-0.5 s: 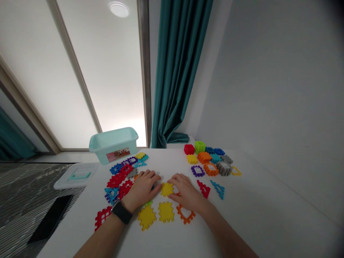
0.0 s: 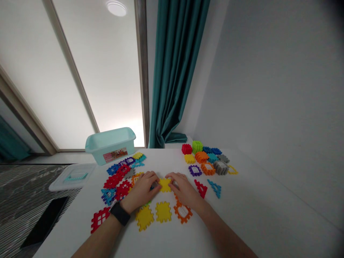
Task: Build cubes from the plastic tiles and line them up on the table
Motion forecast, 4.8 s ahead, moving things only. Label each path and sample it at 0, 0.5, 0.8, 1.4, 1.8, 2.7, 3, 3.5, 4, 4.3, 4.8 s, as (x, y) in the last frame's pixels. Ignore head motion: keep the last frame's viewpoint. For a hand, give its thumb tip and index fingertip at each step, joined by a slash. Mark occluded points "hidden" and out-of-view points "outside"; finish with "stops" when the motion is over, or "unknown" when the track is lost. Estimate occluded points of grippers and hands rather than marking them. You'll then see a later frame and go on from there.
yellow square tile: (165, 185) (165, 179) (164, 179) (163, 177) (164, 178) (163, 177) (162, 176) (165, 183) (166, 187) (166, 187) (164, 180)
left hand: (159, 186)/(159, 187) (160, 180)/(160, 183) (162, 183)/(161, 183) (160, 184)/(159, 173) (161, 186)/(160, 174) (159, 185)/(160, 172) (159, 183)/(161, 174) (159, 177)/(158, 181) (160, 179)/(160, 184) stops
right hand: (171, 185)/(165, 180) (171, 178)/(169, 180) (171, 179)/(168, 181) (169, 185)/(165, 170) (170, 187)/(165, 171) (169, 185)/(165, 169) (171, 181)/(165, 178) (172, 179)/(173, 182) (172, 180)/(173, 185) (171, 179)/(173, 185) (170, 180)/(167, 182)

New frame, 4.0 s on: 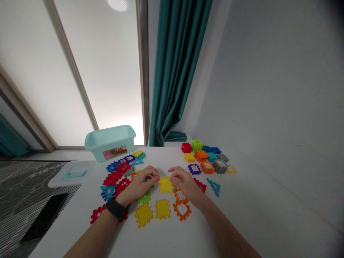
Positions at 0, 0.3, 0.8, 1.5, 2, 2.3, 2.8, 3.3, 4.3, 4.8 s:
yellow square tile: (166, 185) (166, 185) (164, 178) (162, 176) (164, 175) (164, 175) (164, 175) (167, 173) (191, 155) (191, 154)
left hand: (160, 177)/(159, 182) (160, 178)/(160, 182) (160, 178)/(160, 180) (159, 185)/(160, 172) (161, 183)/(161, 170) (160, 183)/(161, 170) (159, 182)/(160, 170) (164, 181)/(164, 170) (187, 160)/(187, 154) (188, 159)/(187, 153)
right hand: (171, 178)/(172, 183) (171, 177)/(172, 183) (170, 178)/(167, 180) (171, 183)/(164, 176) (171, 183)/(165, 174) (170, 183)/(165, 173) (170, 182)/(165, 174) (174, 181)/(168, 174) (217, 164)/(211, 162) (218, 164)/(212, 162)

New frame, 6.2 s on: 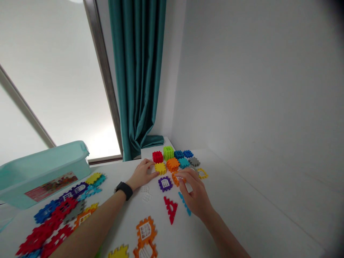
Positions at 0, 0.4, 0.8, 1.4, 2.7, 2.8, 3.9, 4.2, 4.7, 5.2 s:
orange tile with white window: (146, 230) (146, 230) (146, 230) (146, 230) (146, 230) (146, 230) (132, 208) (132, 210) (121, 220) (114, 207)
left hand: (158, 173)/(157, 166) (156, 172)/(156, 165) (147, 183)/(149, 178) (128, 221)/(133, 212) (107, 229)/(114, 221) (109, 231)/(115, 223) (111, 231)/(116, 225) (112, 232)/(117, 224) (115, 235)/(114, 221) (103, 220)/(103, 205)
right hand: (181, 180)/(175, 178) (179, 181)/(174, 179) (173, 186)/(167, 184) (157, 202)/(152, 204) (141, 211)/(135, 206) (144, 220)/(138, 216) (135, 218)/(129, 212) (137, 218)/(128, 212) (128, 230)/(116, 222) (127, 216)/(120, 201)

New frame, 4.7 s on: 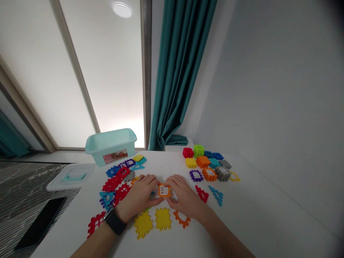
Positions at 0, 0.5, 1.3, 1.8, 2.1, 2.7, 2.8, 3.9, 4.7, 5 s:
orange tile with white window: (164, 191) (161, 179) (163, 181) (165, 189) (161, 181) (162, 181) (162, 181) (165, 180) (165, 186) (165, 187)
left hand: (161, 199)/(160, 189) (155, 185)/(156, 174) (160, 190)/(157, 179) (162, 194)/(164, 182) (158, 188)/(158, 175) (159, 187)/(158, 173) (159, 187)/(158, 174) (157, 186)/(160, 181) (159, 182)/(158, 188) (158, 181)/(157, 189)
right hand: (170, 198)/(163, 189) (171, 188)/(167, 175) (169, 182)/(168, 185) (169, 183)/(171, 189) (171, 187)/(166, 179) (171, 188)/(164, 183) (171, 188)/(164, 183) (174, 186)/(168, 185) (170, 180)/(168, 183) (169, 180)/(169, 184)

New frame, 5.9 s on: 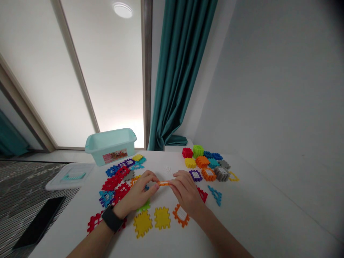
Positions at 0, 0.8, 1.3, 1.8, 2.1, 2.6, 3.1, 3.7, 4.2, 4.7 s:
orange tile with white window: (164, 184) (163, 182) (165, 179) (172, 178) (187, 178) (211, 170) stops
left hand: (159, 185)/(160, 187) (157, 190)/(159, 177) (159, 187)/(160, 175) (168, 187)/(168, 175) (182, 187)/(182, 175) (190, 186)/(194, 179) (189, 186)/(194, 182) stops
right hand: (172, 185)/(167, 186) (169, 190)/(165, 182) (171, 186)/(166, 180) (176, 186)/(172, 180) (190, 186)/(186, 179) (215, 177)/(212, 170) (214, 176)/(210, 171) stops

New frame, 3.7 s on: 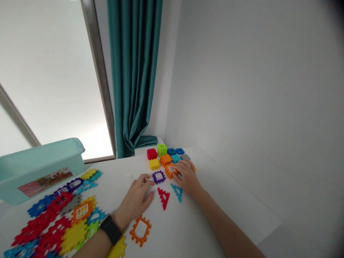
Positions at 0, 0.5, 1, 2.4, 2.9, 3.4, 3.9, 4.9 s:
orange tile with white window: (141, 230) (141, 230) (141, 230) (141, 230) (141, 228) (141, 225) (131, 206) (117, 197)
left hand: (151, 193)/(156, 186) (151, 193)/(156, 186) (150, 193)/(156, 187) (137, 208)/(141, 203) (129, 223)/(134, 217) (134, 241)/(139, 216) (126, 218)/(128, 202) (109, 208)/(113, 191)
right hand: (175, 174)/(171, 168) (175, 173)/(171, 168) (174, 173)/(171, 170) (150, 217)/(143, 217) (142, 247)/(145, 239) (151, 234)/(143, 230) (140, 213)/(131, 212) (127, 204)/(117, 199)

